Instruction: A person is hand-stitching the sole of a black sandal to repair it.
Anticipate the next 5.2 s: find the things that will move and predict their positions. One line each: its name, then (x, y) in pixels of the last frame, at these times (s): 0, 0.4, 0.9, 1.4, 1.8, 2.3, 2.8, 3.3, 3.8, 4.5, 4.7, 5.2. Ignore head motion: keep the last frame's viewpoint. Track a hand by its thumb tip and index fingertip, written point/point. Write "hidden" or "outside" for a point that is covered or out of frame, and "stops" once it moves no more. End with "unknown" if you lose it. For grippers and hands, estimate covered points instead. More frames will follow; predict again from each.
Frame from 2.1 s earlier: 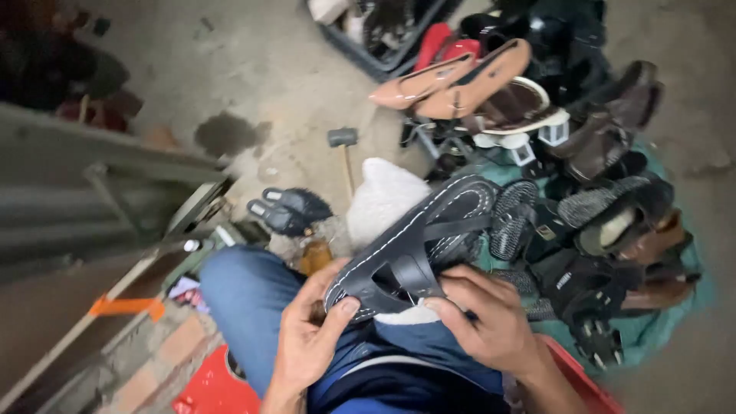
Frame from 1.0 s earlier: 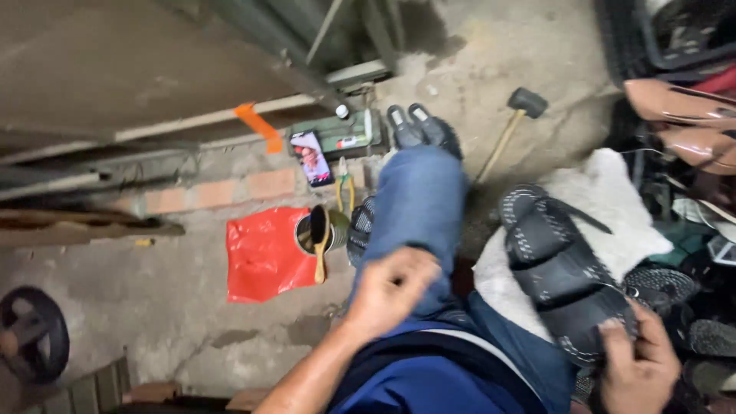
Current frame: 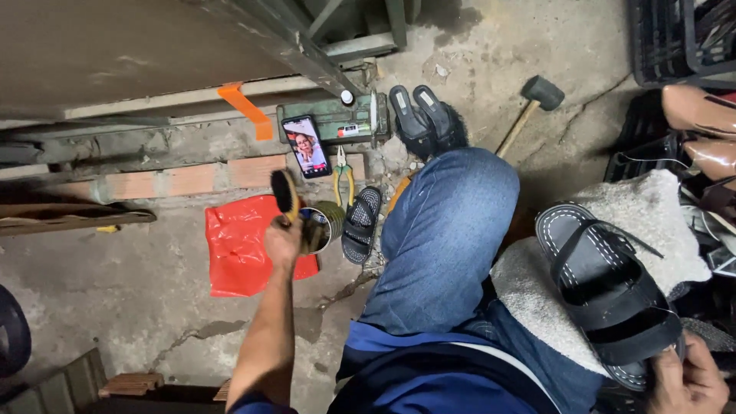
black sandal with white stitching: (604, 293) (611, 298) (609, 293) (588, 288) (581, 286) (602, 293) (595, 291) (592, 291) (594, 290) (617, 297) (598, 286) (597, 284)
wooden-handled shoe brush: (286, 201) (276, 169) stops
wooden-handled stitching awl: hidden hidden hidden (312, 228) (498, 270) (650, 342) (613, 333) (610, 328) (623, 333) (525, 279) (536, 270) (536, 261)
white stitching thread: (660, 310) (675, 322) (664, 313) (652, 305) (644, 303) (632, 298) (627, 294) (628, 293) (630, 292) (616, 290) (596, 285) (595, 286)
left hand: (298, 215)/(291, 225) (281, 185)/(273, 189) (312, 244)/(311, 239) (300, 236)/(307, 240) (483, 280)/(485, 269) (627, 362)/(661, 342) (612, 350)/(653, 329) (597, 342)/(647, 322) (625, 339)/(653, 323) (535, 297)/(548, 280) (535, 285)/(550, 274) (535, 278)/(552, 273)
right hand: (658, 335)/(666, 333) (666, 340)/(665, 344) (663, 336)/(661, 336) (651, 340)/(657, 325) (630, 345)/(631, 330) (657, 342)/(646, 329) (667, 339)/(641, 322) (667, 341)/(643, 319) (668, 340)/(642, 321) (607, 335)/(639, 316) (577, 333)/(620, 313) (568, 325)/(614, 307)

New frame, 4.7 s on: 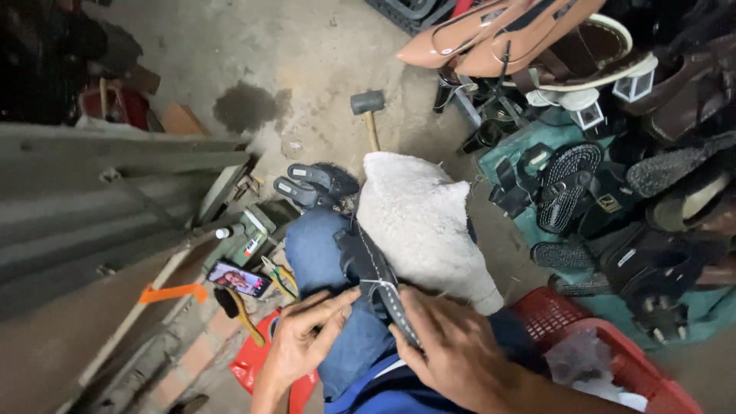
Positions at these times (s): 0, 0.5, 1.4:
black sandal with white stitching: (377, 282) (381, 277) (393, 309)
wooden-handled stitching awl: (339, 299) (347, 286) (363, 292)
white stitching thread: (375, 282) (380, 281) (393, 280)
left hand: (344, 311)/(358, 290) (358, 297)/(368, 283) (387, 291)/(385, 286)
right hand: (392, 326)/(401, 292) (385, 324)/(399, 288) (406, 286)/(393, 279)

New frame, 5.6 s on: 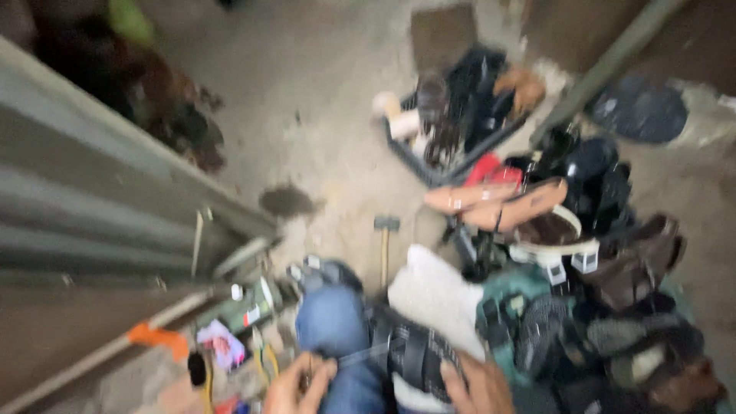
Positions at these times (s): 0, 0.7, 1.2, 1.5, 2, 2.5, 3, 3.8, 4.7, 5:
wooden-handled stitching awl: (308, 373) (390, 364) (387, 365) hidden hidden hidden hidden hidden (378, 354) (329, 359)
white stitching thread: (359, 354) (346, 333) (346, 333) (345, 332) (348, 333) (346, 332) (348, 330) stops
left hand: (332, 364)/(315, 387) (395, 385)/(398, 340) (399, 380)/(392, 387) (388, 358)/(384, 336) (392, 350)/(388, 335) (390, 350)/(394, 333) (392, 355)/(386, 337) (381, 363)/(383, 350) (385, 363)/(386, 348) (336, 349)/(346, 341)
right hand: (446, 366)/(446, 347) (451, 355)/(465, 378) (449, 358)/(451, 377) (447, 357)/(462, 381) (446, 356)/(463, 372) (442, 350)/(451, 367) (445, 360)/(461, 379) (445, 362)/(465, 384) (445, 362)/(467, 382) (449, 361)/(473, 380)

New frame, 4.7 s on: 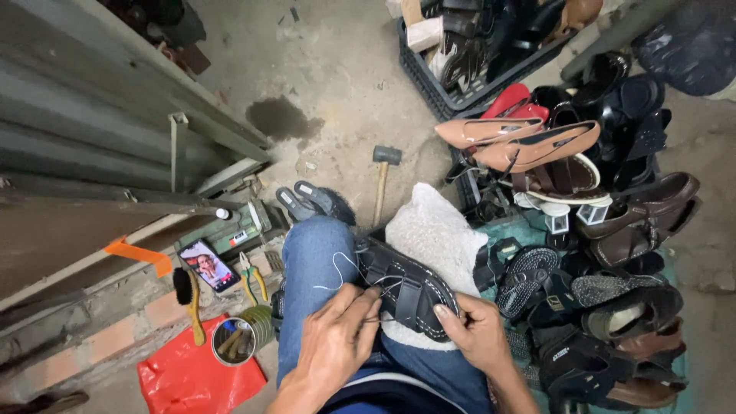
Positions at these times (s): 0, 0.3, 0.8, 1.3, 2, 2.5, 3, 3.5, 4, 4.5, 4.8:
black sandal with white stitching: (406, 287) (406, 287) (409, 280) (409, 289) (411, 289) (412, 289) (412, 289) (409, 284) (389, 290) stops
wooden-handled stitching awl: (370, 297) (317, 294) (311, 272) (327, 306) (391, 312) (400, 305) (403, 304) (303, 320) (281, 312) (358, 300) (366, 292)
white stitching thread: (342, 269) (344, 268) (360, 268) (356, 265) (360, 273) (360, 275) (360, 276) (364, 297) (339, 292) (313, 272) (312, 269)
left hand: (377, 306)/(380, 291) (325, 286)/(336, 278) (322, 268)/(333, 268) (345, 303)/(349, 295) (393, 330)/(390, 335) (396, 317)/(398, 313) (398, 316)/(402, 306) (334, 323)/(310, 340) (302, 307)/(289, 307) (363, 302)/(367, 294) (367, 297)/(370, 294)
right hand: (438, 308)/(458, 329) (440, 306)/(463, 327) (452, 294)/(440, 291) (455, 305)/(476, 329) (457, 304)/(480, 331) (456, 305)/(482, 332) (457, 305)/(483, 333) (443, 315)/(456, 333) (522, 286)/(530, 277) (437, 300)/(430, 307) (465, 297)/(466, 326)

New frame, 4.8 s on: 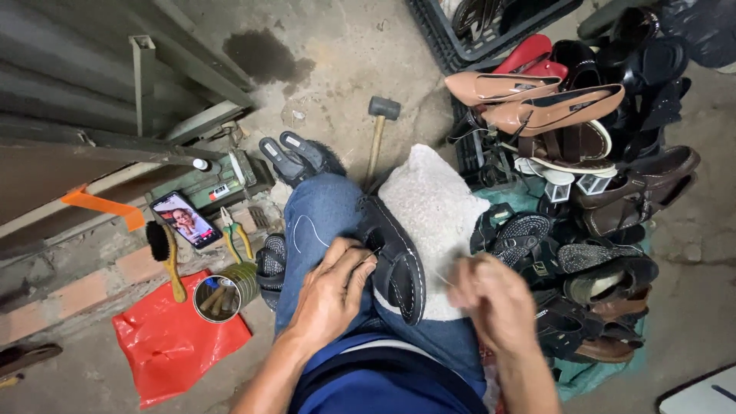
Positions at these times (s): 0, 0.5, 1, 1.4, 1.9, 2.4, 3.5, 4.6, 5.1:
black sandal with white stitching: (391, 258) (390, 256) (391, 260) (403, 261) (408, 260) (408, 255) (412, 253) (404, 249) (387, 255)
wooden-handled stitching awl: (368, 259) (366, 261) (370, 261) (361, 269) (368, 278) (376, 251) (380, 251) (382, 253) (361, 260)
white stitching thread: (311, 233) (311, 233) (314, 234) (327, 246) (335, 240) (319, 231) (322, 232) (326, 227) (413, 250)
left hand: (370, 265)/(372, 261) (370, 264)/(371, 264) (374, 265)/(375, 265) (347, 313)/(356, 263) (368, 304)/(387, 265) (372, 271)/(394, 252) (373, 271)/(403, 251) (388, 255)/(393, 248) (369, 271)/(368, 256)
right hand: (480, 271)/(477, 299) (402, 316)/(429, 263) (403, 318)/(443, 323) (429, 289)/(444, 317) (445, 289)/(457, 319) (452, 282)/(466, 316) (457, 276)/(472, 311) (414, 284)/(420, 259) (474, 250)/(481, 239)

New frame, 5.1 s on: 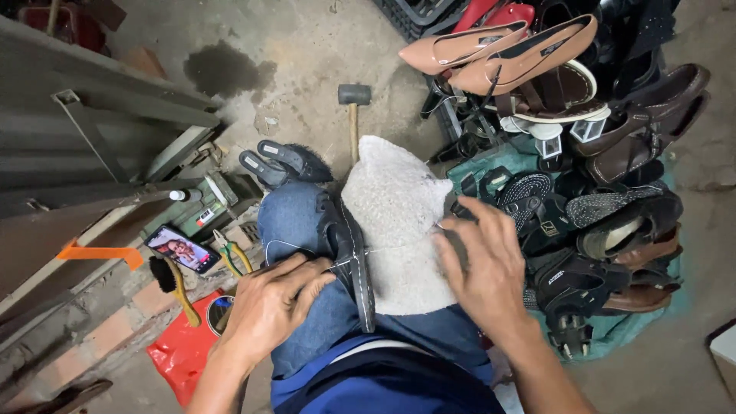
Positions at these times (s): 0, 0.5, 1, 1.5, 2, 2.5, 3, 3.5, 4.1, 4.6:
black sandal with white stitching: (350, 260) (349, 260) (349, 261) (343, 263) (345, 262) (336, 264) (339, 262) (352, 258) (356, 256) (363, 254)
wooden-handled stitching awl: (323, 270) (334, 269) (337, 268) (244, 326) (289, 314) (309, 313) (328, 316) (346, 316) (336, 299) (340, 284)
white stitching thread: (374, 251) (298, 243) (369, 258) (308, 286) (332, 288) (338, 284) (348, 283) (367, 275) (374, 279) (363, 268)
left hand: (331, 281)/(331, 264) (344, 272)/(327, 274) (348, 274)/(331, 273) (300, 324)/(256, 331) (318, 307)/(301, 318) (336, 298)/(338, 296) (350, 315)/(356, 312) (368, 316)/(362, 318) (351, 289)/(352, 258) (359, 273)/(360, 260)
right hand: (436, 239)/(445, 225) (406, 277)/(393, 280) (388, 275)/(374, 243) (387, 266)/(373, 245) (397, 293)/(388, 278) (349, 319)/(349, 296) (370, 310)/(358, 291) (370, 314)/(377, 303) (380, 318)/(381, 310) (384, 310)/(381, 306)

